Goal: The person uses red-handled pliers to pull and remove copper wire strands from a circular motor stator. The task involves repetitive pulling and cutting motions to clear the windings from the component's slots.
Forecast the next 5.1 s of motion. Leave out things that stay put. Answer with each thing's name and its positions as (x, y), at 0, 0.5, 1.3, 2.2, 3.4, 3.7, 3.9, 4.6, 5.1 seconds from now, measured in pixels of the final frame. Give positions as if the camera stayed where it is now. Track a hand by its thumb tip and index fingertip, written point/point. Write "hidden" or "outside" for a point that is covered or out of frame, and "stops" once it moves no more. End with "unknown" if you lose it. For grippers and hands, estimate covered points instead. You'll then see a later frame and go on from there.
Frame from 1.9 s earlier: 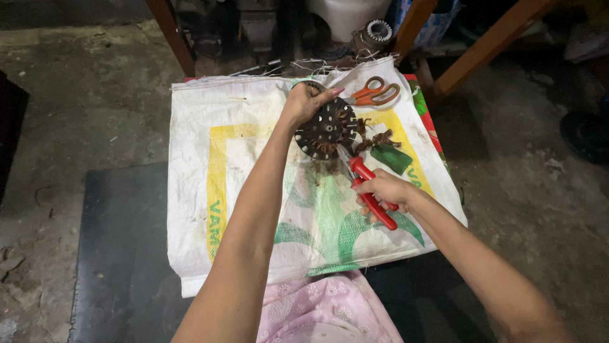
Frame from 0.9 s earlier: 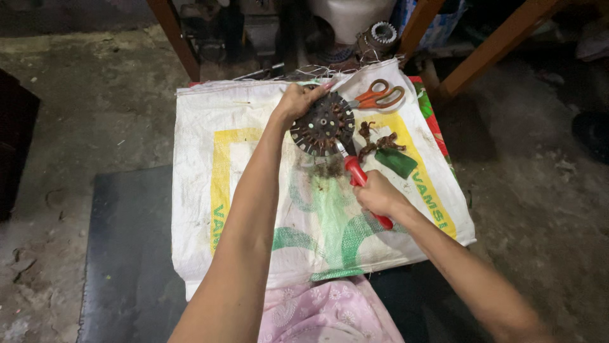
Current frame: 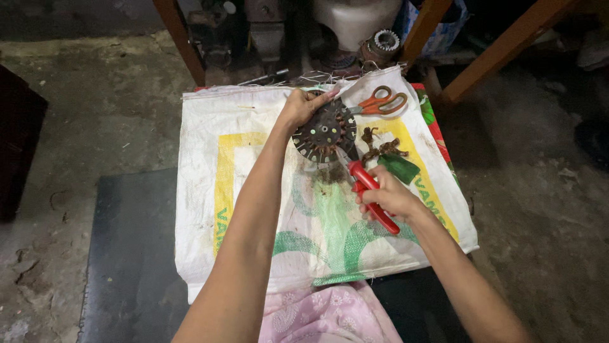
left hand: (330, 97)/(323, 109) (328, 96)/(322, 108) (333, 99)/(322, 113) (330, 97)/(324, 110) (339, 104)/(329, 116) (342, 102)/(329, 114) (336, 94)/(326, 110) (329, 96)/(323, 111) (331, 99)/(318, 115)
right hand: (364, 198)/(365, 180) (364, 203)/(358, 201) (365, 199)/(363, 200) (347, 202)/(353, 197) (367, 202)/(360, 198) (362, 201)/(356, 200) (353, 200)/(352, 195) (366, 206)/(361, 203) (365, 201)/(360, 196)

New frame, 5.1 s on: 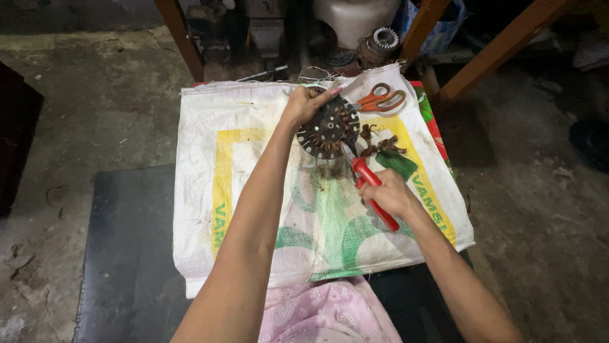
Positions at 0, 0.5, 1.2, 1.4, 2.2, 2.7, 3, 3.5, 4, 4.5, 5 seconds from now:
right hand: (366, 197)/(361, 192) (362, 191)/(362, 184) (363, 180)/(352, 193) (367, 177)/(353, 196) (369, 201)/(364, 199) (365, 206)/(359, 206) (360, 203)/(355, 201) (366, 193)/(365, 188) (366, 191)/(370, 192) (359, 187)/(365, 190) (362, 194)/(365, 197)

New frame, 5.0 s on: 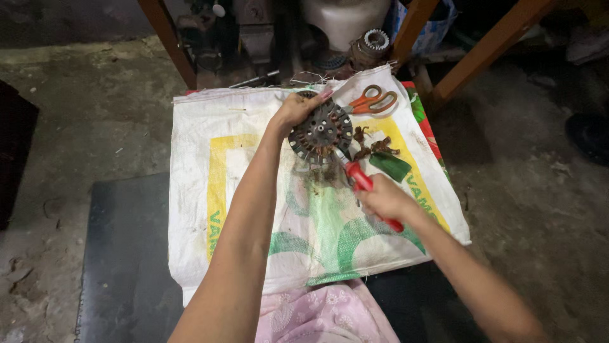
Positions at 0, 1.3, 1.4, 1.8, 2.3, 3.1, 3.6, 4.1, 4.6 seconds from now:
red-handled pliers: (363, 182) (356, 182) (360, 189) (358, 169) (352, 172) (353, 168) (358, 162) (354, 166) (359, 175)
right hand: (356, 196)/(359, 198) (365, 196)/(363, 188) (364, 203)/(361, 198) (354, 176)/(357, 176) (348, 181)/(352, 177) (352, 179)/(358, 174) (366, 165)/(356, 162) (348, 183)/(352, 180) (358, 202)/(352, 176)

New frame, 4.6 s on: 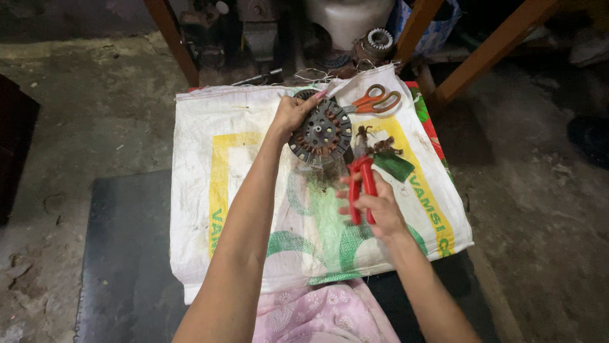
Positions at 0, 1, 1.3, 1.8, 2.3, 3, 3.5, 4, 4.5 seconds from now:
right hand: (359, 203)/(354, 177) (367, 204)/(362, 196) (366, 201)/(360, 193) (366, 192)/(352, 189) (369, 193)/(359, 191) (362, 207)/(350, 191) (361, 208)/(365, 198) (376, 199)/(357, 188) (382, 188)/(368, 188)

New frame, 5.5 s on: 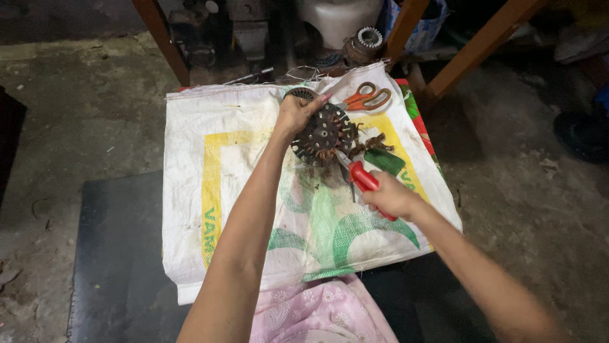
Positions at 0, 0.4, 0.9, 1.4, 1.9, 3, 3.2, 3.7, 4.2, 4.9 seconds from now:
red-handled pliers: (364, 179) (358, 182) (359, 177) (361, 176) (371, 166) (371, 162) (371, 166) (367, 176) (360, 178) (354, 177)
right hand: (363, 201)/(363, 189) (362, 200)/(369, 189) (366, 194)/(373, 166) (372, 194)/(372, 185) (384, 188)/(382, 170) (377, 173)/(381, 162) (380, 180)/(382, 173) (380, 199)/(378, 183) (367, 204)/(373, 193) (362, 200)/(367, 186)

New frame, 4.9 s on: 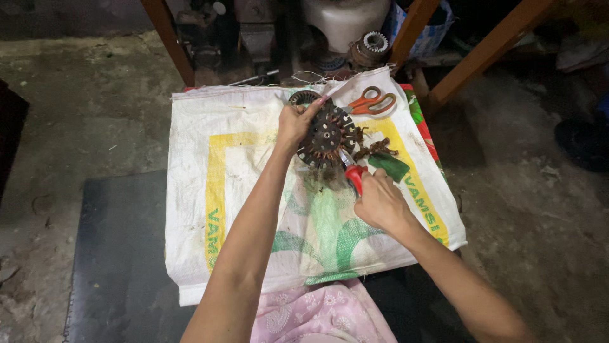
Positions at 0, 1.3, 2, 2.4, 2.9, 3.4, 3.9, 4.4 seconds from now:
red-handled pliers: (358, 179) (367, 184) (367, 181) (370, 178) (370, 181) (361, 186) stops
circular motor stator with copper windings: (324, 134) (323, 137) (326, 138) (328, 140) (328, 140) (318, 141) (313, 145) (319, 142)
left hand: (321, 101)/(316, 121) (327, 102)/(321, 120) (331, 103)/(322, 122) (336, 105)/(316, 125) (335, 106)/(317, 126) (330, 107)/(318, 125) (325, 111)/(309, 127) (322, 105)/(314, 124)
right hand: (365, 202)/(370, 188) (378, 206)/(363, 194) (377, 202)/(363, 193) (379, 191)/(373, 191) (372, 196)/(370, 187) (364, 206)/(359, 201) (374, 196)/(354, 195) (372, 202)/(368, 184)

